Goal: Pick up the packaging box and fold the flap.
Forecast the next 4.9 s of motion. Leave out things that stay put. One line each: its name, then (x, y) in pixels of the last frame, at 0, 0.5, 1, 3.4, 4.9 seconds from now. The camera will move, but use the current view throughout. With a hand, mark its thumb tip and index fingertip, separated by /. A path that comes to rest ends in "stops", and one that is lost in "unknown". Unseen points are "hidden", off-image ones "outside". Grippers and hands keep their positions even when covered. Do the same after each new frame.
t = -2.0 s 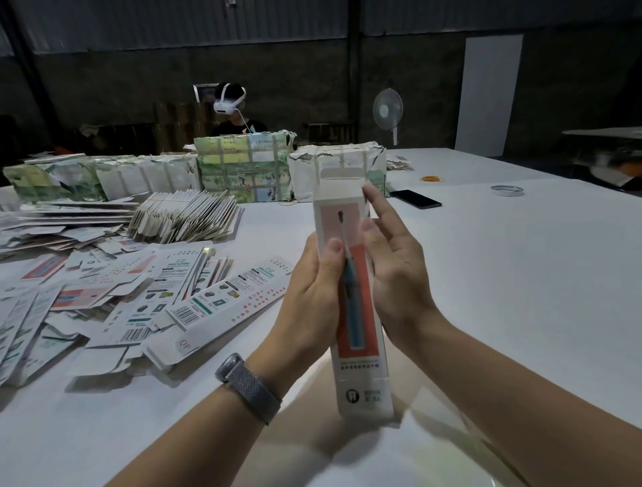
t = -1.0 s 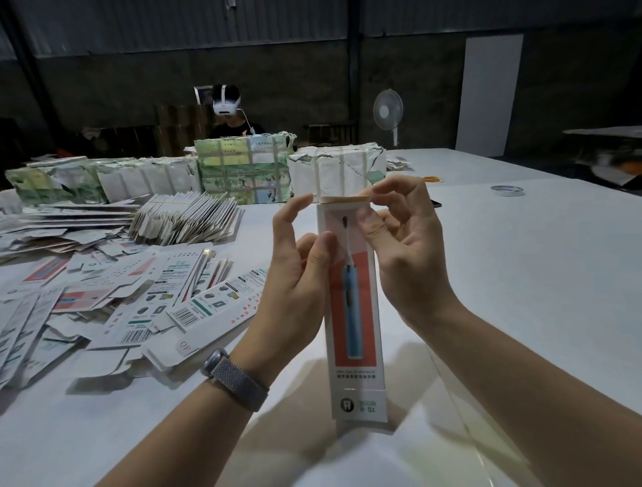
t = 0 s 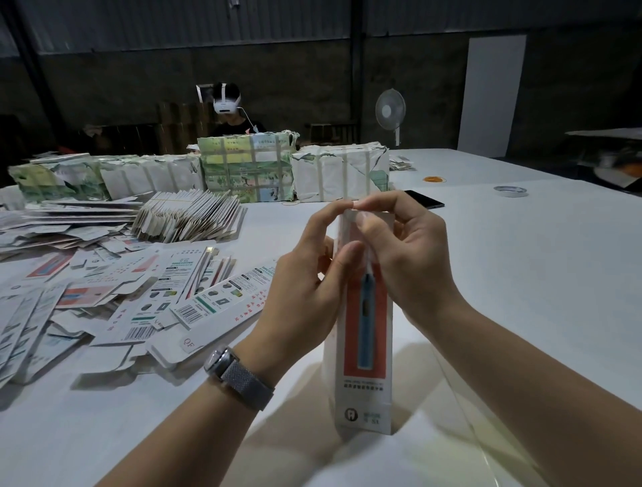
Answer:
white and pink toothbrush box: (364, 319) (362, 319) (363, 321) outside hidden
white and pink toothbrush box: (221, 310) (221, 310) (221, 310) (221, 310) (354, 288)
left hand: (354, 240)/(352, 201) (357, 244)/(351, 186) (359, 243)/(360, 186) (343, 302)/(348, 301) (352, 257)/(366, 239)
right hand: (362, 212)/(355, 208) (368, 201)/(359, 203) (376, 197)/(358, 206) (602, 281)/(594, 261) (374, 235)/(373, 221)

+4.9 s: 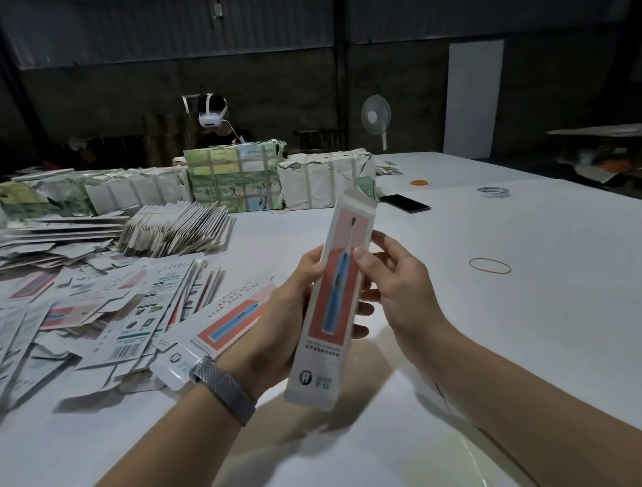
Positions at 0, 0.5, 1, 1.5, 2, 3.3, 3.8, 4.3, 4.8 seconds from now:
white and pink toothbrush box: (334, 299) (354, 295) (344, 288) (348, 312) (354, 325) (389, 352) (371, 358) (375, 364) (368, 366)
left hand: (335, 266)/(350, 247) (347, 265)/(333, 232) (335, 250)/(322, 219) (345, 254)/(305, 212) (359, 271)/(329, 225) (355, 271)/(342, 242) (345, 268)/(349, 238) (358, 279)/(366, 241) (361, 273)/(366, 238)
right hand: (358, 243)/(356, 229) (369, 242)/(354, 222) (359, 239)/(361, 195) (357, 251)/(356, 205) (366, 239)/(360, 206) (376, 240)/(380, 225) (372, 235)/(362, 242) (370, 238)/(363, 250) (368, 239)/(363, 251)

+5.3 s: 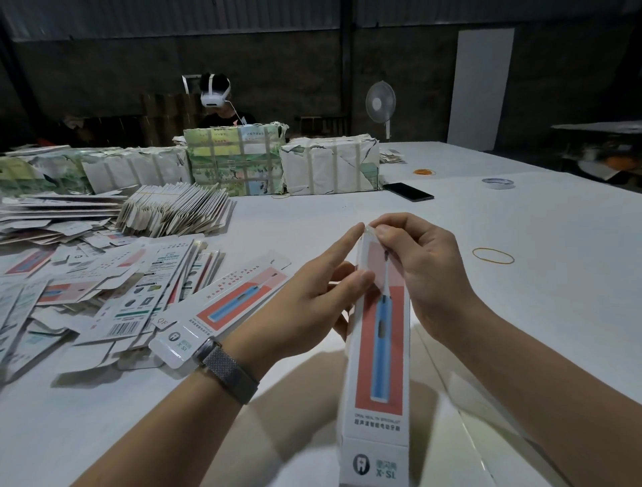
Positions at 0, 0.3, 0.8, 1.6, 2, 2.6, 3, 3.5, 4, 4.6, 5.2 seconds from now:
white and pink toothbrush box: (380, 349) (390, 353) (369, 347) (369, 342) (394, 334) (397, 276) (605, 262) outside outside hidden hidden
white and pink toothbrush box: (223, 310) (223, 310) (223, 310) (223, 310) (223, 310) (223, 310) (223, 310) (223, 310) (223, 310) (267, 281) (358, 284)
left hand: (369, 272)/(365, 218) (374, 276)/(373, 222) (365, 256)/(357, 228) (355, 257)/(356, 225) (359, 257)/(358, 227) (339, 232)/(313, 207) (326, 255)/(332, 234) (320, 289)/(340, 282) (334, 299)/(344, 291) (268, 293)/(263, 261) (385, 275)/(335, 215)
right hand: (381, 220)/(368, 232) (385, 223)/(374, 239) (392, 224)/(381, 215) (379, 222)/(386, 230) (375, 223)/(390, 237) (331, 266)/(338, 219) (516, 273)/(515, 222) outside (411, 270)/(405, 260) (347, 298)/(336, 294) (369, 241)/(352, 219)

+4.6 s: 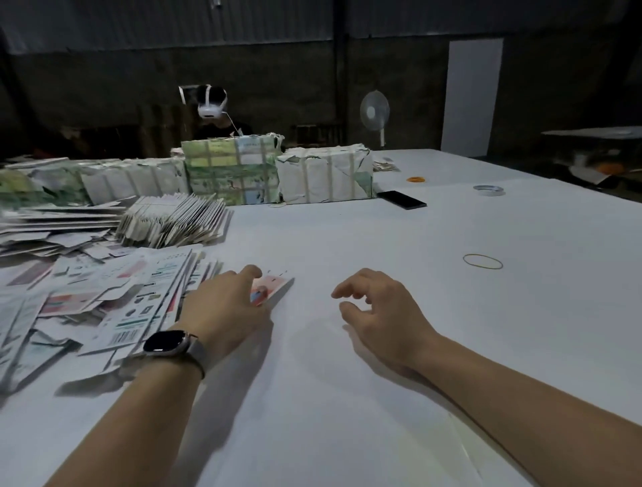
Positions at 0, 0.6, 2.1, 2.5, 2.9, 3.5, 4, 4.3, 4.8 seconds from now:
white and pink toothbrush box: (263, 289) (345, 290) (341, 314) (352, 314) (351, 316) (361, 323) (359, 334) (361, 345) (360, 344)
left hand: (264, 301)/(259, 269) (373, 282)/(327, 225) (375, 280)/(334, 246) (325, 244)/(341, 248) (327, 252)/(335, 258) (322, 243)/(326, 229) (331, 254)/(340, 239) (346, 265)/(353, 247) (343, 264)/(338, 241)
right hand: (340, 304)/(330, 300) (358, 250)/(343, 229) (363, 255)/(365, 217) (365, 247)/(369, 217) (359, 250)/(352, 223) (361, 251)/(356, 228) (376, 246)/(362, 236) (376, 255)/(375, 254) (371, 250)/(384, 238)

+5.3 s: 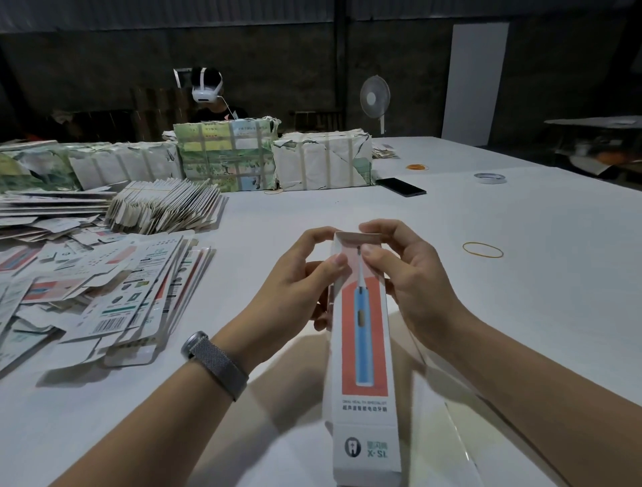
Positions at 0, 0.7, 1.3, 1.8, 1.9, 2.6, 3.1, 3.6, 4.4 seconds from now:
white and pink toothbrush box: (362, 343) (364, 348) (347, 348) (349, 351) (350, 352) (350, 357) (343, 355) (346, 356) (332, 329)
left hand: (344, 253)/(345, 242) (362, 254)/(364, 223) (358, 261)/(368, 217) (359, 264)/(366, 218) (358, 264)/(367, 220) (356, 263)/(374, 224) (358, 263)/(370, 221) (354, 260)/(372, 232) (327, 242)/(333, 207)
right hand: (366, 237)/(361, 231) (370, 231)/(373, 241) (372, 227)/(368, 237) (381, 229)/(369, 234) (378, 227)/(368, 237) (385, 235)/(377, 246) (381, 233)/(369, 246) (384, 234)/(371, 245) (372, 231)/(370, 226)

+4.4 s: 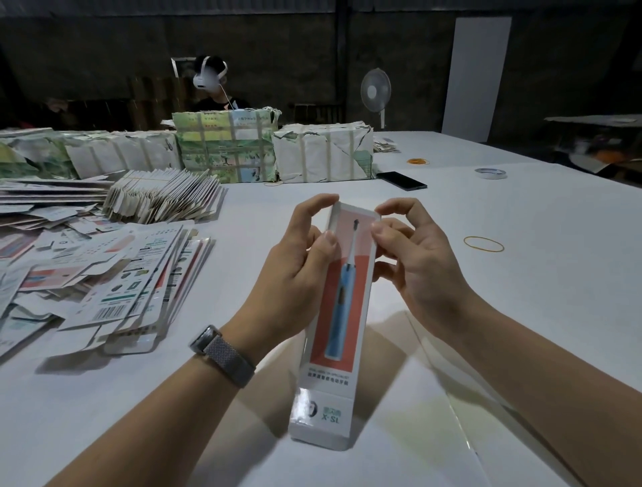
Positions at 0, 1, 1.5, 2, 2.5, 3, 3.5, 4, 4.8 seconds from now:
white and pink toothbrush box: (338, 317) outside outside hidden hidden hidden hidden hidden hidden
white and pink toothbrush box: (123, 279) (123, 279) (123, 279) (123, 279) (156, 255) (161, 252) (281, 227) (345, 275) (338, 273)
left hand: (331, 232)/(338, 197) (317, 261)/(326, 239) (333, 287)/(330, 264) (261, 267)/(266, 245) (203, 272)/(202, 250) (201, 258)/(201, 232) (269, 194)/(263, 166) (320, 236)/(311, 220) (325, 224)/(329, 220)
right hand: (377, 221)/(374, 216) outside (576, 258)/(558, 241) (321, 279)/(299, 269) (321, 284)/(302, 280) (319, 286)/(301, 281) (314, 243)/(311, 223) (369, 216)/(336, 217) (347, 223)/(326, 212)

